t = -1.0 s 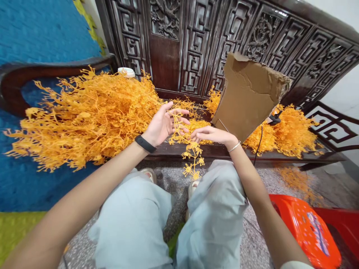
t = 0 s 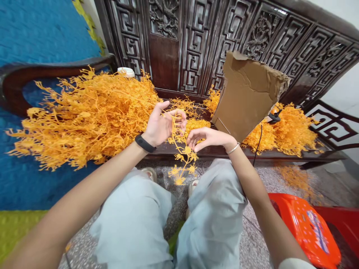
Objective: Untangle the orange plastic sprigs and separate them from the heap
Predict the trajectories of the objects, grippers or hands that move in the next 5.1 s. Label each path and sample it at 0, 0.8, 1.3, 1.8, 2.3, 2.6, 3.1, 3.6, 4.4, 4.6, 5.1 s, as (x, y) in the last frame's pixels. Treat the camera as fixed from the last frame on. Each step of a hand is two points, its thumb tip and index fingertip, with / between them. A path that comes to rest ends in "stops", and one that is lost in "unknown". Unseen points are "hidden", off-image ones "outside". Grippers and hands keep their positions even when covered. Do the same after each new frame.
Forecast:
orange plastic leafy sprig: (183, 158) (219, 118) (240, 99) (194, 138) (191, 147) (195, 145) (169, 146) (167, 138) (175, 142) (176, 147) (164, 141)
bare orange plastic stem: (173, 123) (153, 68) (192, 110) hidden hidden hidden hidden hidden hidden hidden hidden
left hand: (170, 98)/(184, 117) (167, 103)/(185, 104) (178, 111)/(174, 120) (169, 103)/(170, 106) (197, 137)/(192, 132) (194, 134)/(192, 135) (194, 126)/(182, 134) (193, 120)/(185, 133) (198, 126)/(194, 135) (203, 129)/(196, 138) (186, 109)/(179, 129)
right hand: (194, 153)/(188, 146) (221, 106)/(219, 104) (236, 102)/(231, 104) (203, 127)/(199, 123) (194, 128)/(194, 122) (194, 125)/(192, 117) (189, 130)/(189, 128) (189, 133)/(192, 130) (195, 133)/(198, 132) (203, 137)/(205, 136) (199, 125)/(201, 122)

